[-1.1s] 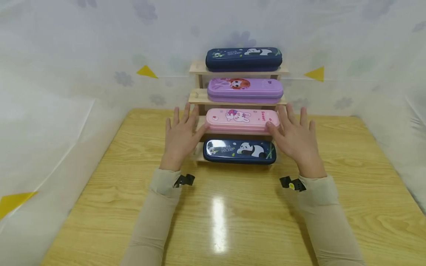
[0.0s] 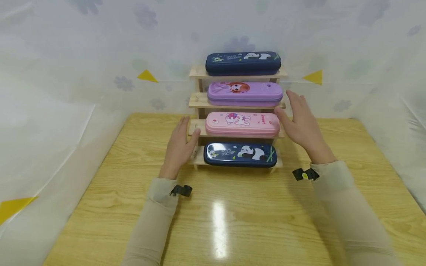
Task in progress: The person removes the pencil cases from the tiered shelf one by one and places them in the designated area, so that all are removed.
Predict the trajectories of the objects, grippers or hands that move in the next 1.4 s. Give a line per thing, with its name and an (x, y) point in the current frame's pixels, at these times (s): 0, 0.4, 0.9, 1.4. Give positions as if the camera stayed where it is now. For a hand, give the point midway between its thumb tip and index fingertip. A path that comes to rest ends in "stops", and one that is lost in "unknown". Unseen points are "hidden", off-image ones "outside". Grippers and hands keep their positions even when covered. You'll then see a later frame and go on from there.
right hand: (284, 99) (284, 86) (283, 68) (275, 58)

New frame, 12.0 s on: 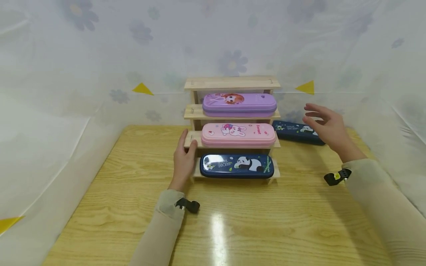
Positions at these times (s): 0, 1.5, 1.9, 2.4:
right hand: (307, 111) (271, 101) (268, 101) (264, 101)

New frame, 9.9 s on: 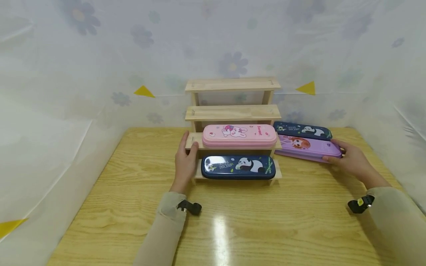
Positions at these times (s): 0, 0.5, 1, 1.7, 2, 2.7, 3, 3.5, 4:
right hand: (328, 147) (327, 146) (326, 145) (327, 145) (328, 143) (328, 135) (323, 134) (314, 134) (297, 134)

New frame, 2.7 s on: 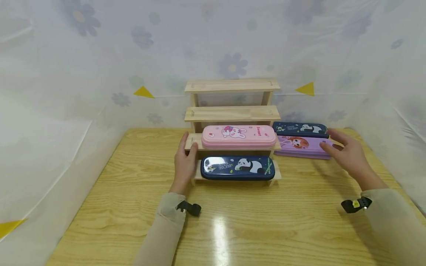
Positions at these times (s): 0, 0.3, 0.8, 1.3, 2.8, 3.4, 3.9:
right hand: (327, 136) (322, 135) (313, 135) (296, 135) (266, 137) (262, 136) (270, 137)

